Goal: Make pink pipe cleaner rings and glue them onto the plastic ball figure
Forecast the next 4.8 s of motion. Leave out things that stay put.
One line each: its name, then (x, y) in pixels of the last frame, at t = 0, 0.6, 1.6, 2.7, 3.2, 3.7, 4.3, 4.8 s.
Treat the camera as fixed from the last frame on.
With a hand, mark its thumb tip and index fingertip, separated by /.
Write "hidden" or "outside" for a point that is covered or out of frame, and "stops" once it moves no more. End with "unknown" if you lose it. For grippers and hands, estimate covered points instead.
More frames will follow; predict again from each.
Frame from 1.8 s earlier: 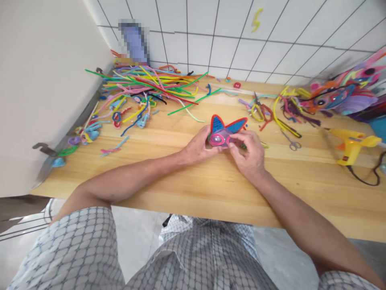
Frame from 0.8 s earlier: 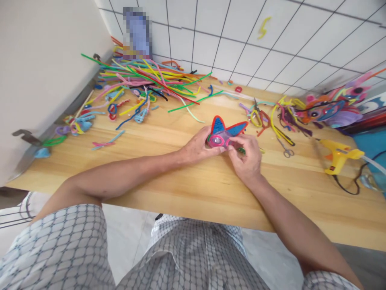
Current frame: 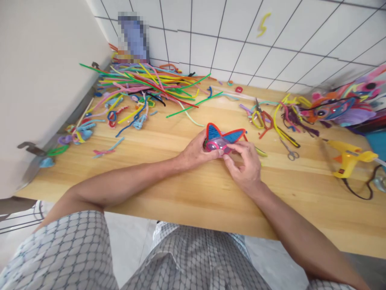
left hand: (226, 153)/(220, 139) (215, 139)/(211, 133) (223, 150)/(215, 126) (222, 144)/(218, 132) (223, 148)/(219, 135) (223, 148)/(217, 134) (228, 154)/(220, 137) (222, 147)/(217, 134)
right hand: (226, 154)/(227, 146) (230, 157)/(237, 141) (221, 154)/(229, 142) (227, 152)/(232, 146) (233, 149)/(230, 145) (228, 151)/(227, 144) (227, 154)/(228, 146) (229, 151)/(228, 143)

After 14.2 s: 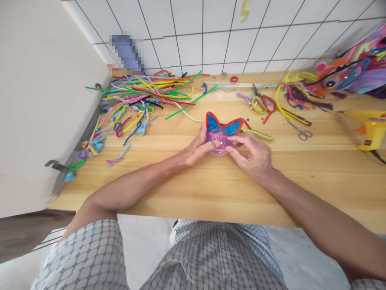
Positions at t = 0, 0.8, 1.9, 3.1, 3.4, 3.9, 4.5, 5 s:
left hand: (219, 142)/(218, 121) (225, 145)/(221, 129) (221, 138)/(218, 121) (221, 138)/(218, 122) (221, 138)/(219, 123) (223, 141)/(220, 124) (224, 145)/(221, 123) (222, 140)/(220, 120)
right hand: (226, 146)/(226, 140) (229, 145)/(227, 138) (234, 141)/(234, 137) (232, 141)/(231, 143) (230, 143)/(227, 136) stops

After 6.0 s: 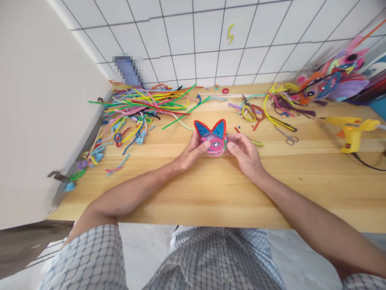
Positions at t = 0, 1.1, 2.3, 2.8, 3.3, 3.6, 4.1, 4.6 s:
left hand: (211, 142)/(210, 128) (220, 157)/(213, 131) (207, 141)/(207, 130) unknown
right hand: (226, 144)/(225, 140) (223, 147)/(227, 143) (219, 145)/(220, 141) (218, 145)/(217, 140) (222, 143)/(222, 139) (227, 141)/(227, 141) stops

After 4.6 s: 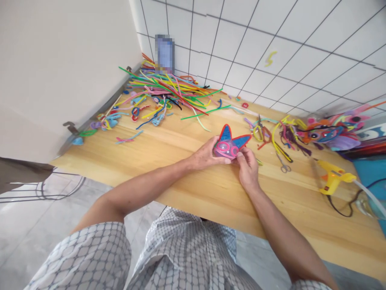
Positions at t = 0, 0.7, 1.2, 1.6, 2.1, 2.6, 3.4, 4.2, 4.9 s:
right hand: (237, 151)/(236, 151) (233, 155)/(231, 150) (231, 156)/(231, 151) (230, 157)/(230, 153) (231, 156)/(234, 152) (231, 157)/(230, 153) (233, 157)/(231, 150) (231, 157)/(230, 159) (231, 157)/(234, 154)

